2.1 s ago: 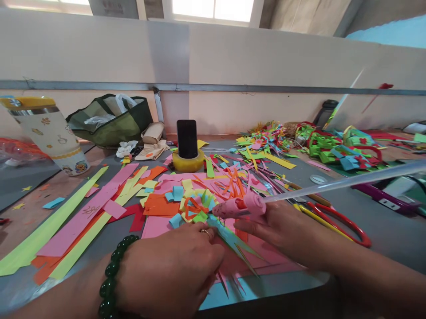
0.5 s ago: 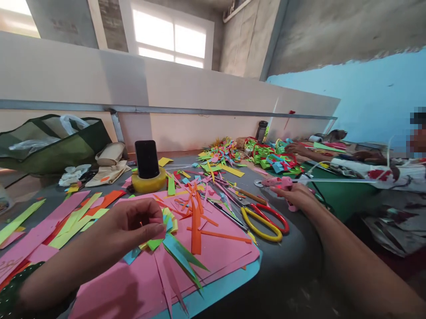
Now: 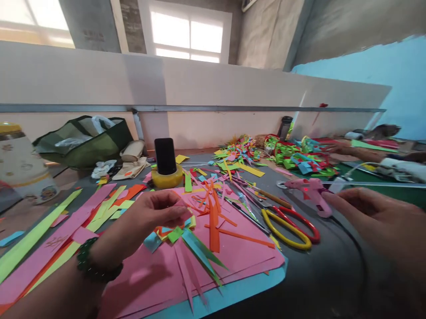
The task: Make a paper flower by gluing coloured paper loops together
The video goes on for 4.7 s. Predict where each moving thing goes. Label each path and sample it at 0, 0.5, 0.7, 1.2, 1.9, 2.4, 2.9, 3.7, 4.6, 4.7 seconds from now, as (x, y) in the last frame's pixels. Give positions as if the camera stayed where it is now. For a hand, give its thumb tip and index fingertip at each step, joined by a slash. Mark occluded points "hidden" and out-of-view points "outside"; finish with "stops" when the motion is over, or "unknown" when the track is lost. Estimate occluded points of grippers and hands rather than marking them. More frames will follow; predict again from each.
small pink paper loop: (184, 214) (176, 203) (171, 205) (172, 226) (173, 226) hidden hidden hidden (183, 227) (183, 227)
multicoloured paper flower with streamers: (176, 229) (176, 229) (176, 229) (176, 220) (178, 219) (177, 217) stops
left hand: (188, 207)/(182, 215) (181, 197)/(179, 200) (179, 199)/(180, 207) (167, 231)/(176, 234) (170, 227)/(172, 238) (168, 227)/(167, 241) (171, 222)/(175, 231) (168, 223)/(172, 230) (162, 202)/(171, 202) (168, 204)/(173, 203)
right hand: (319, 193)/(326, 200) (186, 208)/(185, 203) (184, 210)/(185, 206) (185, 223)/(186, 230) (187, 229)/(183, 233) (183, 228)/(179, 234) (188, 224)/(178, 235) (178, 227)/(177, 234) (204, 199)/(194, 210) (202, 203)/(190, 214)

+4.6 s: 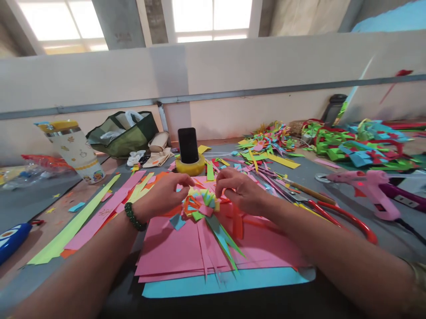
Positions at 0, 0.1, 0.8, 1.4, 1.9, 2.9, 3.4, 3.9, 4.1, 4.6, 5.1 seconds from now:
left hand: (187, 188)/(196, 189) (193, 190)/(197, 190) (193, 183)/(196, 182) (195, 175)/(190, 190) (205, 203)/(200, 186) (189, 180)/(195, 164) unknown
right hand: (229, 189)/(218, 199) (227, 193)/(214, 201) (210, 208)/(203, 216) (208, 204)/(204, 212) (207, 199)/(207, 202) (208, 242)/(222, 237) unknown

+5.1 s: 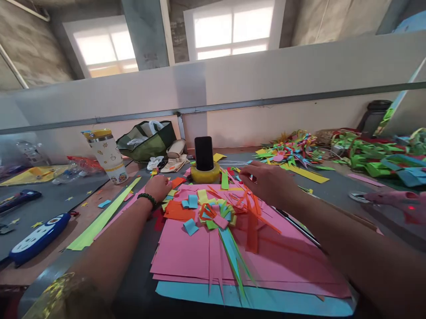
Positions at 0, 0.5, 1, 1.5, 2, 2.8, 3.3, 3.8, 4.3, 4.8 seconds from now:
pink paper circle: hidden (164, 175) (190, 168) (173, 155) (197, 176) (198, 187) (201, 193) stops
wide yellow paper strip: (306, 174) (306, 174) (306, 174) (306, 174) (306, 174) (306, 174) (306, 174) (299, 173) (303, 173) (394, 84)
left hand: (172, 184)/(169, 190) (166, 173)/(166, 176) (188, 167)/(188, 168) (170, 157)/(167, 157) (196, 175)/(192, 170) (198, 187)/(195, 186) (196, 189)/(196, 190) (196, 183)/(197, 184) (197, 182)/(198, 183) (197, 172)/(190, 158)
right hand: (243, 175)/(242, 177) (245, 175)/(246, 180) (244, 174)/(243, 179) (257, 158)/(253, 155) (259, 162)/(255, 163) (298, 141)/(290, 136) (344, 132)/(336, 125) (300, 174)/(305, 170) (311, 174)/(320, 174) (398, 83)/(396, 91)

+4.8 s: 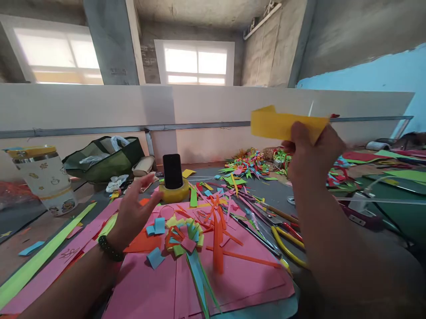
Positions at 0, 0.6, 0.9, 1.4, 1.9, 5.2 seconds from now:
wide yellow paper strip: (288, 126) (173, 217) (167, 215) (145, 263) hidden (223, 272)
left hand: (161, 191)/(154, 176) (171, 218)/(186, 228) (157, 227)/(156, 231) (166, 264)/(178, 258) unknown
right hand: (293, 122)/(293, 127) (199, 182)/(201, 184) (213, 187)/(213, 187) (218, 203)/(219, 197) (250, 178)/(247, 181) unknown

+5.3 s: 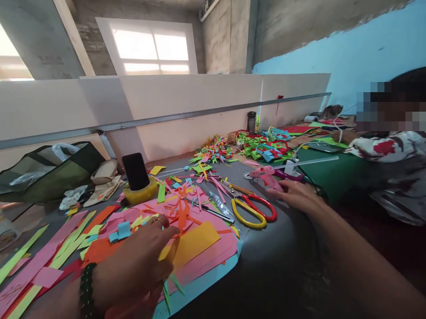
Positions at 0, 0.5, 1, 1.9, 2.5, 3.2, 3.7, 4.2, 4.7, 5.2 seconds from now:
wide yellow paper strip: (177, 249) (161, 263) (146, 266) (130, 276) (153, 256) stops
white bottle cap: (248, 175) (248, 175) (248, 175) (204, 234) (206, 233) (209, 235) (208, 236) (212, 232) stops
left hand: (166, 258)/(181, 238) (189, 214)/(199, 211) (208, 274)/(193, 257) (214, 295)/(198, 260) (210, 291)/(198, 259) unknown

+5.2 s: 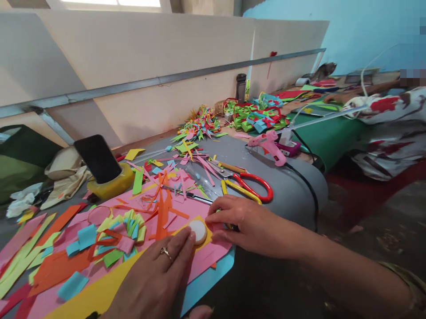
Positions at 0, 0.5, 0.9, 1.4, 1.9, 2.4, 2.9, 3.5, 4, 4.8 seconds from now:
wide yellow paper strip: (116, 279) (116, 279) (116, 279) (105, 285) (111, 284) (112, 287) stops
white bottle cap: (198, 231) (198, 231) (198, 231) (192, 235) (192, 231) (190, 234) (190, 234) (193, 230) (196, 232) (186, 241)
thick tan pencil: (232, 167) (232, 167) (230, 177) (223, 199) (225, 227) (205, 238) (232, 163) (178, 193) (181, 205) (231, 239)
left hand: (204, 305)/(196, 241) (202, 305)/(198, 238) (203, 292)/(207, 240) (192, 255)/(184, 210) (187, 245)/(194, 244) (187, 249)/(193, 249) (197, 267)/(196, 267) (206, 271)/(200, 266) (200, 274)/(194, 268) (193, 241)/(192, 258)
right hand: (214, 235)/(204, 231) (214, 238)/(202, 231) (228, 170)/(230, 168) (236, 188)/(239, 194) (231, 172)/(239, 188) (206, 256)/(218, 249) (247, 178)/(233, 173) (162, 195)/(178, 205) (168, 209)/(185, 215) (208, 245)/(211, 248)

